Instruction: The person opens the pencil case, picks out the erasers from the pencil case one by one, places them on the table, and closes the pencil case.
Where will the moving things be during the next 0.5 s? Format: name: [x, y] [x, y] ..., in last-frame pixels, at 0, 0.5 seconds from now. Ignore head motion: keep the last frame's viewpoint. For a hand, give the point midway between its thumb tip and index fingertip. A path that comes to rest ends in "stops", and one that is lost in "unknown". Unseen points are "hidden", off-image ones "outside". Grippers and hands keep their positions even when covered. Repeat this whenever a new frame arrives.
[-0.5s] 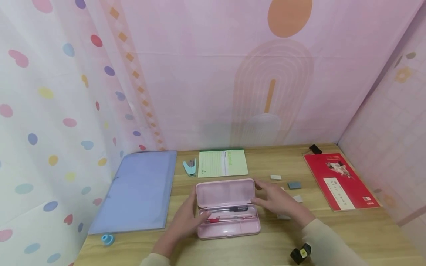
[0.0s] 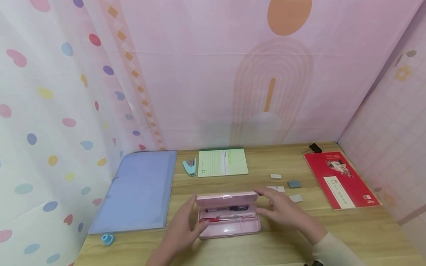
left hand: [193, 206] [204, 226]
right hand: [244, 198] [240, 216]

